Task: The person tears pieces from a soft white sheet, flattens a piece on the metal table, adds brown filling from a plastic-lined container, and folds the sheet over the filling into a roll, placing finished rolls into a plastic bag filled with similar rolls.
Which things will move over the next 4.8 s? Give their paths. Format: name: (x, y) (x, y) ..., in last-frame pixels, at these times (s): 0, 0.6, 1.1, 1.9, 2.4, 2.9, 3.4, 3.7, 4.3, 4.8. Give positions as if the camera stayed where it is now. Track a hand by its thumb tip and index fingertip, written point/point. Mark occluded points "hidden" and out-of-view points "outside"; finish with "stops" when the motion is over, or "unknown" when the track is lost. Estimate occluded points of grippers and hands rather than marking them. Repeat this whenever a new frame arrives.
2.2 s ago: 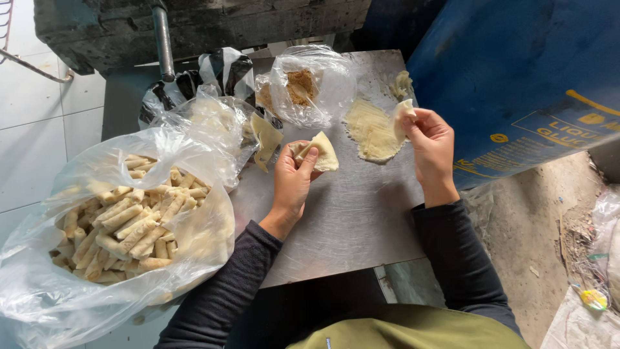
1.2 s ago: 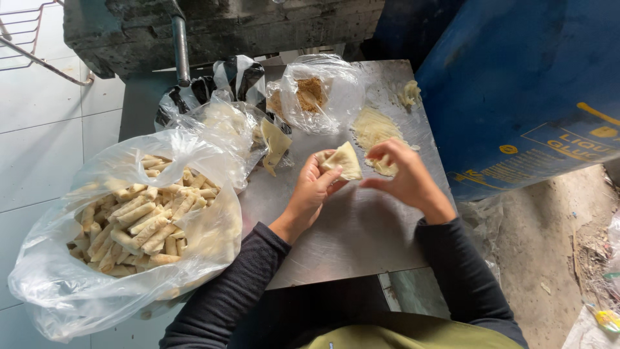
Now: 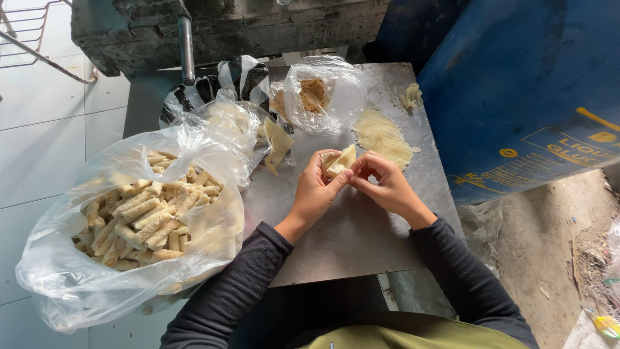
pale wrapper piece: hidden (366, 160) (388, 159) (391, 163) (398, 154) hidden hidden hidden hidden hidden
pale wrapper piece: hidden hidden hidden hidden hidden (361, 168) (388, 163) (389, 161) (401, 161) (401, 161)
left hand: (348, 172)/(340, 156) (341, 170)/(338, 154) (332, 165)/(329, 151) (334, 174)/(335, 149) (343, 173)/(340, 151) (346, 170)/(344, 158) (330, 160)/(330, 149) (331, 161)/(331, 150) (350, 174)/(346, 150) (359, 182)/(347, 154)
right hand: (348, 179)/(352, 175) (382, 151)/(376, 151) (399, 166)/(393, 163) (386, 187)/(384, 171) (358, 175)/(355, 173) (371, 168)/(363, 163) (395, 177)/(393, 171) (395, 182)/(394, 175) (357, 176)/(357, 169) (362, 173)/(359, 172)

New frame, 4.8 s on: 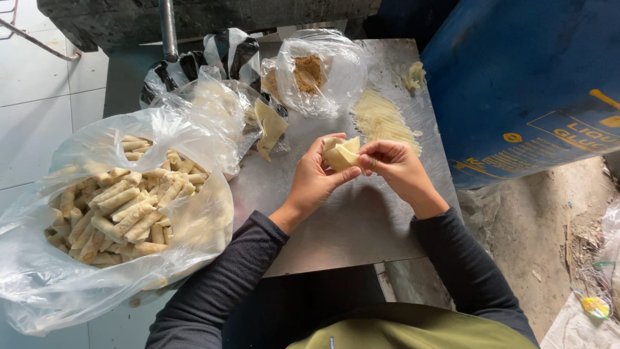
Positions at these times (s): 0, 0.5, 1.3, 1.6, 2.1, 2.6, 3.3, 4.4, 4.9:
stack of pale wrapper sheets: (340, 154) (337, 148) (332, 142) (328, 141) (334, 145) (336, 157) (329, 148) (368, 157) hidden
pale wrapper piece: hidden hidden (404, 126) (391, 157) (390, 159) hidden hidden hidden hidden
pale wrapper piece: hidden hidden hidden hidden hidden (356, 163) (394, 161) (399, 153) hidden
pale wrapper piece: hidden hidden hidden hidden hidden hidden hidden (391, 178) (394, 156)
left hand: (357, 169)/(345, 138) (348, 161)/(340, 132) (330, 152)/(330, 128) (331, 151)/(329, 129) (338, 156)/(336, 132) (348, 162)/(344, 143) (332, 151)/(329, 134) (369, 162)/(376, 151) (352, 174)/(346, 169)
right hand: (361, 159)/(357, 158) (356, 162)/(354, 156) (414, 124)/(409, 119) (397, 163)/(399, 154) (393, 172)/(395, 163) (359, 165)/(359, 159) (407, 171)/(400, 170) (406, 169)/(395, 160) (409, 157)/(405, 152)

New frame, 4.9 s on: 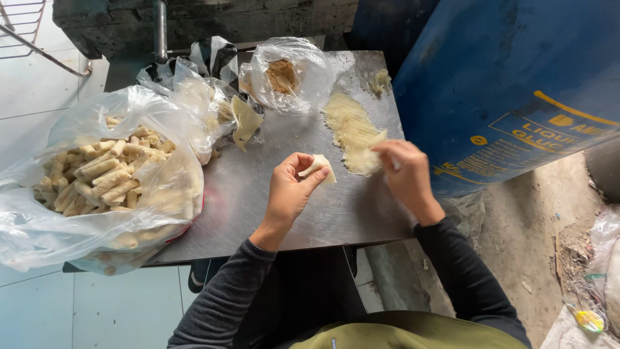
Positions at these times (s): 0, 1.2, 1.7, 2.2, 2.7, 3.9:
pale wrapper piece: (320, 167) (366, 163) (365, 167) (370, 164) stops
left hand: (325, 169)/(320, 164) (354, 161)/(348, 156) (355, 170)/(349, 160) (363, 170)/(349, 160) (371, 155)/(335, 112) (374, 179)/(336, 129)
right hand: (379, 155)/(375, 150) (374, 147)/(374, 144) (375, 153)/(375, 149) (382, 140)/(377, 134) (401, 87)/(374, 55) (394, 157)/(361, 154)

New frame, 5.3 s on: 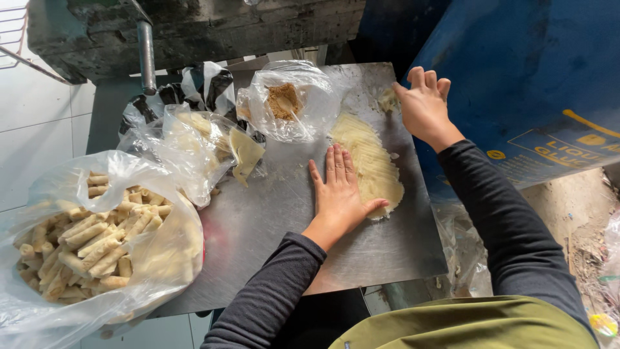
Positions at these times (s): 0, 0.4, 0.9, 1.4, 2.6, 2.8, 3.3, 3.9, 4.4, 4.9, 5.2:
right hand: (411, 103)/(390, 86) (402, 106)/(379, 102) (402, 151)/(363, 148) (397, 140)/(357, 155) (376, 117)/(338, 109) (388, 99)/(347, 89) (379, 106)/(342, 91) (385, 121)/(346, 107) (380, 111)/(337, 99) (424, 122)/(409, 98) (435, 74)/(397, 105)

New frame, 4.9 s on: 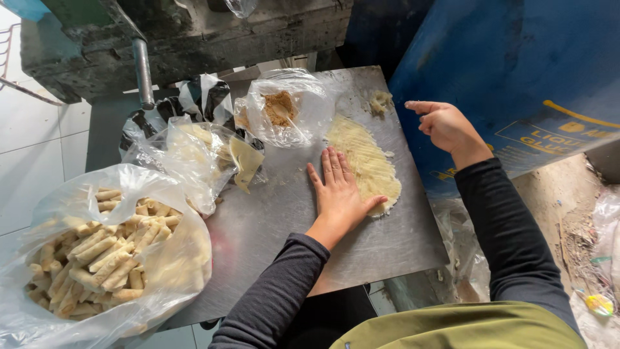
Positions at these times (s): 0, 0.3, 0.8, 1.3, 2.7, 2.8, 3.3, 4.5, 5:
pale wrapper piece: (382, 192) (382, 192) (382, 192) (379, 192) (376, 197) (375, 198) (371, 195) (386, 189) (400, 152)
left hand: (385, 199)/(338, 151) (385, 198)/(338, 150) (384, 198)/(337, 151) (363, 210)/(363, 195) (358, 194)/(358, 193) (362, 191)/(360, 190) (356, 188)/(357, 176) (381, 211)/(381, 185) (382, 208)/(375, 198)
right hand: (414, 120)/(398, 98) (421, 74)/(387, 106) (400, 71)/(389, 106) (415, 180)/(383, 167) (370, 212)/(375, 194) (370, 205)/(375, 192) (373, 197)/(375, 186) (381, 165)/(377, 166) (408, 134)/(402, 135)

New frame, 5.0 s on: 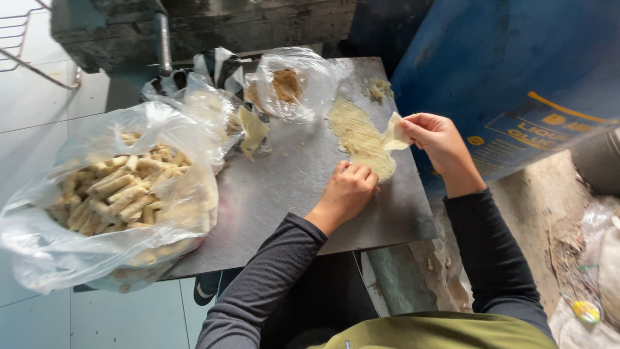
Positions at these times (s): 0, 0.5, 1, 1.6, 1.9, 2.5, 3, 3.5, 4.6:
pale wrapper piece: (394, 134) (310, 149) (304, 166) stops
small clear plastic spoon: hidden hidden hidden (308, 87) (307, 90) (316, 97) (332, 164) (324, 168) hidden
left hand: (376, 191)/(370, 182) (284, 148)/(282, 151) (298, 169)/(293, 160) (300, 171)/(293, 164) (299, 171)/(294, 163) (295, 169)/(291, 162) (289, 168)/(287, 159) (289, 167)/(287, 158) (305, 170)/(301, 165)
right hand: (403, 121)/(398, 123) (319, 156)/(317, 152) (317, 113)/(319, 101) (316, 85)/(312, 84) (310, 87)/(310, 82) (332, 102)/(330, 99) (352, 166)/(349, 164) (359, 173)/(345, 167) (329, 168)/(333, 165)

